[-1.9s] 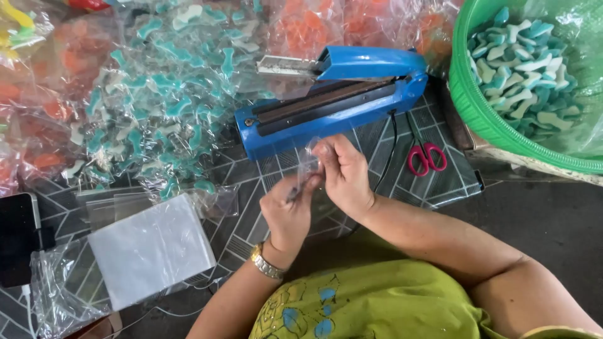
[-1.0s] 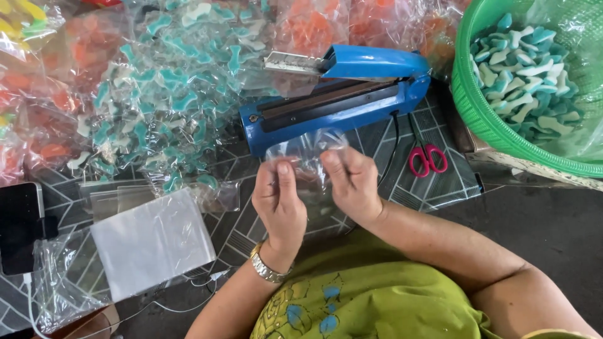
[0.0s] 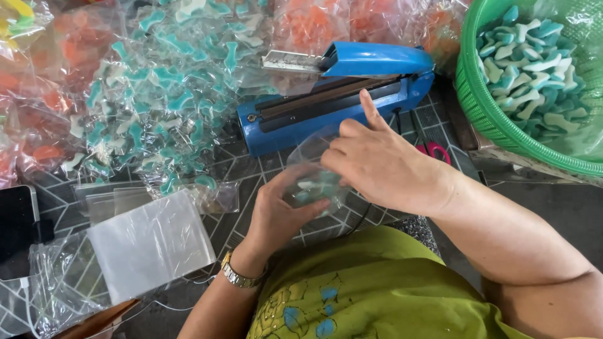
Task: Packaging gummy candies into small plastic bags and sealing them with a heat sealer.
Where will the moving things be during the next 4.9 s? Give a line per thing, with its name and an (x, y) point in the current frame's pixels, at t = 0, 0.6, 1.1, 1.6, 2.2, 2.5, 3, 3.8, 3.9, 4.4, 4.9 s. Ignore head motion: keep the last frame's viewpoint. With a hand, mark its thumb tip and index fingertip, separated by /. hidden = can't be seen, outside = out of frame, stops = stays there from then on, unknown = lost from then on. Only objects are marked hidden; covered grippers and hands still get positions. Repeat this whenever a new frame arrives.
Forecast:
small clear bag of blue-white gummies: (316, 179) (313, 181) (319, 180) (323, 160) (321, 154) (321, 144) (321, 144) (331, 131) (330, 132) (335, 135) (335, 137)
left hand: (329, 204)/(320, 167) (333, 212)/(315, 175) (309, 174)/(304, 167) (282, 158)/(288, 152) (298, 155)/(312, 141) (335, 161)/(320, 168) (340, 144)/(326, 149) (339, 149)/(337, 144) stops
right hand: (344, 175)/(340, 170) (331, 179)/(337, 179) (333, 163)/(334, 159) (363, 133)/(350, 149) (363, 110)/(354, 136) (366, 98)/(370, 90) (304, 141)/(283, 101) outside/(329, 20) (306, 11)/(308, 29) (286, 40)/(304, 48) (286, 50)/(285, 26)

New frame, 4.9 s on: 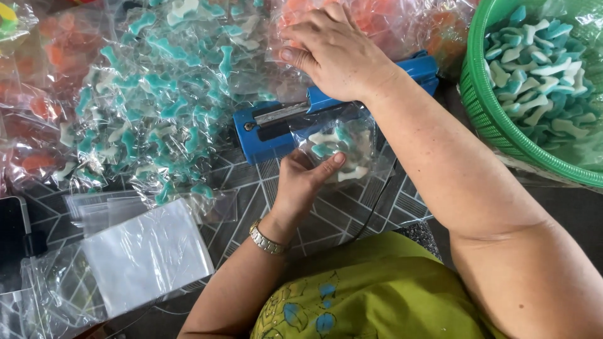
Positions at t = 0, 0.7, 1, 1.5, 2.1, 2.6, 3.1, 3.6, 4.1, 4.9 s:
right hand: (285, 58)/(283, 32) (284, 64)/(288, 23) (282, 64)/(291, 21) (281, 68)/(292, 16) (277, 65)/(294, 21) (280, 64)/(293, 22) (281, 60)/(295, 19) (289, 60)/(294, 17) (322, 1)/(325, 19) (301, 16)/(298, 10)

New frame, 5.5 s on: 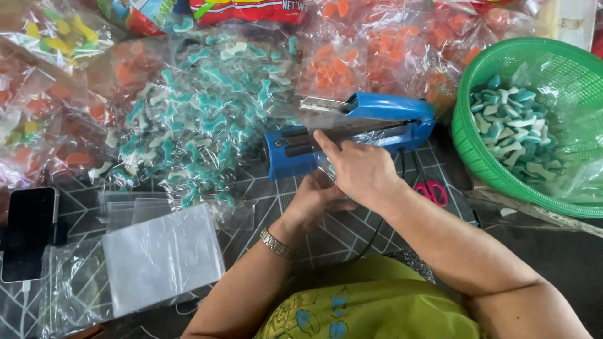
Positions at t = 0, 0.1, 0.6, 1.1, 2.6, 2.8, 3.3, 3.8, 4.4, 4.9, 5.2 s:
small clear bag of blue-white gummies: (330, 162) (327, 165) (349, 168) (365, 177) (342, 163) (347, 161) (366, 157) (365, 162) stops
left hand: (354, 188)/(345, 179) (356, 187)/(347, 177) (361, 181)/(349, 174) (375, 218)/(361, 207) (345, 184)/(339, 184) (345, 182)/(339, 177) (362, 183)/(359, 179) stops
right hand: (343, 163)/(317, 134) (338, 163)/(313, 136) (391, 154)/(377, 123) (411, 154)/(397, 155) (344, 189)/(346, 137) (371, 172)/(372, 135) (346, 66)/(342, 44) (324, 89)/(326, 62) (322, 89)/(327, 55) (322, 90)/(326, 59) (324, 88)/(324, 60)

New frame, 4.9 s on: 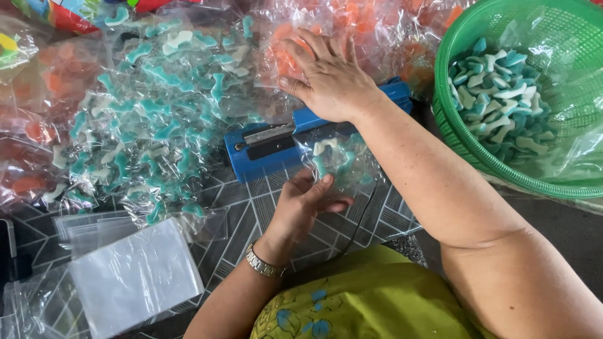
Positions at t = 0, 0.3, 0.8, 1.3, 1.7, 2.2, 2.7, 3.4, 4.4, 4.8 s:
small clear bag of blue-white gummies: (337, 158) (337, 157) (337, 158) (337, 157) (338, 158) (335, 157) (339, 156) (338, 156) (328, 202) (319, 197)
blue heat sealer: (317, 129) (316, 128) (317, 129) (317, 129) (316, 128) (327, 137) stops
left hand: (333, 179)/(337, 173) (335, 180)/(338, 173) (335, 181)/(339, 174) (335, 182)/(337, 175) (335, 180)/(338, 175) (333, 177)/(332, 173) (332, 175)/(333, 169) (335, 166)/(327, 156) (294, 197)/(294, 194) (320, 213)/(304, 203)
right hand: (282, 80)/(283, 42) (283, 78)/(282, 42) (281, 81)/(278, 44) (284, 76)/(287, 40) (282, 74)/(285, 36) (356, 106)/(350, 102) (389, 131)/(368, 115) (390, 138)/(365, 113) (349, 173)/(348, 166) (353, 160)/(352, 164)

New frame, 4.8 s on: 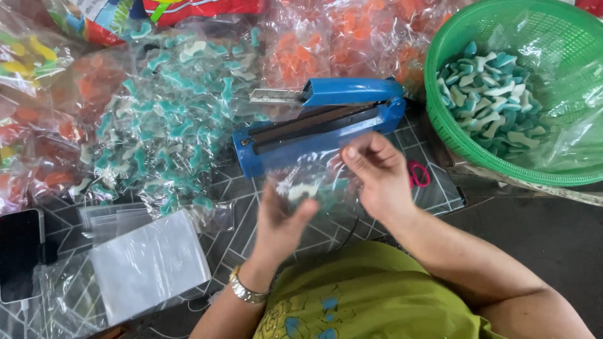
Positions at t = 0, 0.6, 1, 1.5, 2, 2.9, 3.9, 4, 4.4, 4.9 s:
small clear bag of blue-white gummies: (316, 184) (315, 185) (315, 187) (315, 186) (314, 186) (312, 184) (382, 56) (335, 130) outside hidden
left hand: (316, 198)/(303, 190) (302, 204)/(290, 192) (302, 211)/(275, 193) (300, 213)/(265, 199) (302, 210)/(272, 195) (303, 204)/(295, 203) (281, 202)/(281, 189) (283, 204)/(284, 194) (263, 205)/(273, 202) (177, 183)/(172, 175)
right hand: (347, 149)/(346, 153) (315, 209)/(318, 210) (304, 203)/(304, 200) (311, 204)/(301, 191) (300, 197)/(302, 200) (307, 197)/(305, 196) (364, 75)/(394, 43) (341, 123)/(338, 85) (313, 83)/(298, 74) (336, 225)/(318, 209)

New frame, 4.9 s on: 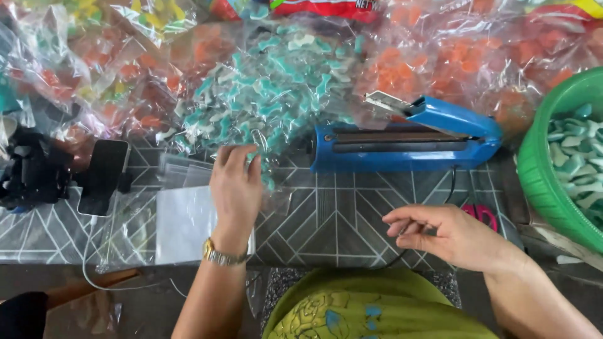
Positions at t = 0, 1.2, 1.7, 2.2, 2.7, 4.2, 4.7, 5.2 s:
empty clear plastic bag: (196, 224) (196, 224) (210, 220) (260, 224) (354, 220) (280, 216) (284, 229) (367, 234)
single blue-white gummy candy: (269, 182) (269, 182) (269, 182) (269, 182) (269, 182) (269, 182) (302, 191) (419, 176)
left hand: (260, 157)/(258, 148) (229, 214)/(229, 218) (229, 215)/(228, 215) (234, 222)/(236, 207) (342, 264)/(337, 195) (274, 211)/(275, 209) (263, 211)/(273, 212) (351, 193)/(355, 182)
right hand: (399, 244)/(382, 223) (303, 247)/(294, 240) (246, 240)/(244, 233) (307, 215)/(308, 212) (397, 199)/(394, 204) (301, 224)/(295, 216) (314, 203)/(304, 194) (433, 173)/(430, 165)

